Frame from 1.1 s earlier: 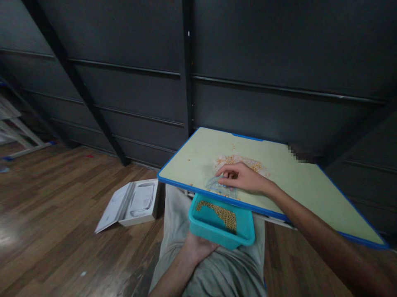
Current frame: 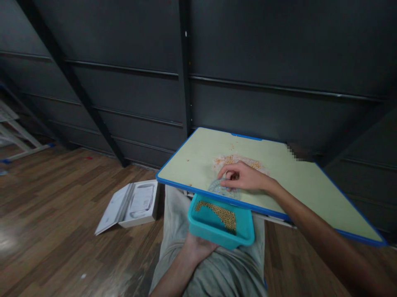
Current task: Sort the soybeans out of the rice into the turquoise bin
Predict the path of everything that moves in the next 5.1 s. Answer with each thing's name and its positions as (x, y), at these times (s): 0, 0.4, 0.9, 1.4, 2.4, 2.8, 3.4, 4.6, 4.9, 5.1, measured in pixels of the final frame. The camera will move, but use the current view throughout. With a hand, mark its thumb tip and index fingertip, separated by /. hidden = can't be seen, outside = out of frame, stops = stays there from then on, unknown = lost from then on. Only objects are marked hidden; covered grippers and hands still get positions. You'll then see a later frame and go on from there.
turquoise plastic bin: (221, 223) (221, 223) (199, 219) (194, 216) (220, 223) stops
clear plastic protractor: (223, 188) (223, 177) (209, 176) (194, 153) (232, 152) (234, 164) (231, 174) (226, 179) stops
left hand: (216, 214)/(226, 203) (212, 213)/(222, 204) (185, 211)/(201, 209) (178, 207)/(196, 207) (211, 219)/(219, 207) (216, 218)/(224, 210) (212, 216)/(221, 216) (212, 212)/(223, 205) stops
right hand: (218, 187)/(218, 185) (222, 174)/(218, 172) (207, 171)/(205, 170) (193, 151)/(192, 151) (231, 150)/(231, 149) (234, 162)/(232, 162) (228, 168)/(224, 168) (222, 172)/(217, 173) stops

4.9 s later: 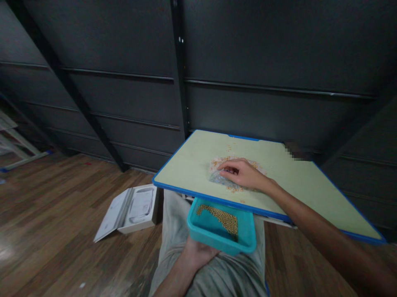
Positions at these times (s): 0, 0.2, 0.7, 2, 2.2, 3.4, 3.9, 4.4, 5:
clear plastic protractor: (223, 179) (223, 181) (221, 185) (221, 182) (222, 174) (222, 176) (222, 187) (224, 190) (224, 184)
left hand: (213, 215)/(223, 206) (214, 215)/(223, 207) (213, 214)/(224, 210) (211, 214)/(224, 214) (211, 216)/(224, 215) (213, 217)/(222, 213) (213, 217)/(223, 213) stops
right hand: (219, 174)/(215, 175) (218, 176)/(214, 176) (216, 179)/(213, 179) (218, 178)/(215, 177) (222, 170)/(218, 170) (220, 173)/(217, 172) (217, 183)/(217, 181) (217, 187)/(218, 184) (220, 178)/(220, 177)

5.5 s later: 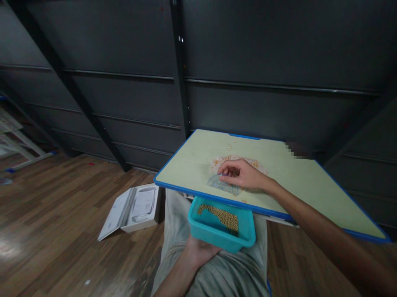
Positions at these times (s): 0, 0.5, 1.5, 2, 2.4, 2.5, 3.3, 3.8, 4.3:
clear plastic protractor: (223, 184) (223, 189) (229, 189) (232, 172) (232, 165) (232, 165) (228, 168) (227, 173) (224, 178)
right hand: (218, 180)/(219, 178) (217, 187)/(218, 184) (223, 188)/(225, 183) (230, 170)/(229, 168) (231, 163)/(231, 162) (230, 162)/(231, 161) (229, 167)/(226, 166) (224, 169)/(222, 169) (221, 173)/(219, 173)

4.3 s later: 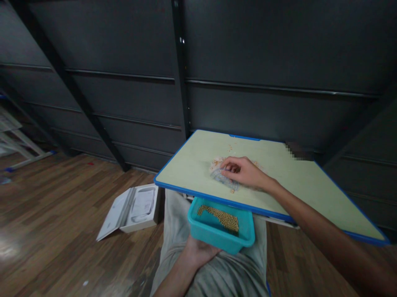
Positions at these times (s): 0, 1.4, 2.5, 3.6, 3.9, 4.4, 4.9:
clear plastic protractor: (224, 178) (227, 168) (256, 156) (237, 162) (232, 166) (226, 173) (223, 177)
right hand: (221, 174)/(219, 173) (226, 165)/(224, 165) (254, 149)/(256, 149) (236, 157)/(235, 158) (232, 161)/(229, 162) (225, 168)/(220, 169) (220, 173)/(214, 172)

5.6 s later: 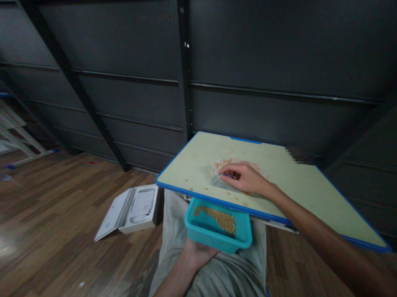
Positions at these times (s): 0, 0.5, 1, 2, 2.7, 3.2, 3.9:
turquoise plastic bin: (218, 225) (218, 226) (218, 226) (218, 226) (218, 226) (220, 226) (212, 221)
clear plastic protractor: (223, 182) (223, 188) (223, 193) (224, 177) (228, 188) (231, 196) (219, 184)
left hand: (210, 215)/(220, 206) (211, 215)/(222, 210) (210, 215)/(220, 213) (209, 217)/(219, 217) (211, 217)/(218, 212) (212, 219)/(219, 215) (205, 212)/(214, 201)
right hand: (221, 178)/(217, 179) (220, 184)/(217, 185) (217, 191)/(217, 189) (225, 175)/(218, 174) (231, 185)/(229, 184) (222, 190)/(226, 189) (221, 179)/(212, 177)

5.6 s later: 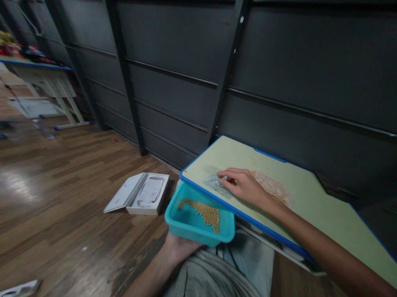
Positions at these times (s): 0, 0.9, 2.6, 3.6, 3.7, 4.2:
turquoise plastic bin: (200, 216) (189, 206) (229, 241) (228, 241) (228, 241) (232, 243)
clear plastic protractor: (217, 186) (200, 176) (281, 196) (268, 198) (266, 198) (264, 203)
left hand: (190, 208)/(205, 202) (179, 201)/(191, 197) (219, 235)/(226, 228) (217, 230)/(227, 229) (216, 231)/(223, 232) (220, 228)/(231, 233)
right hand: (219, 180)/(212, 179) (202, 171)/(194, 170) (287, 197)/(283, 191) (273, 197)/(267, 191) (273, 197)/(267, 192) (268, 199)/(265, 197)

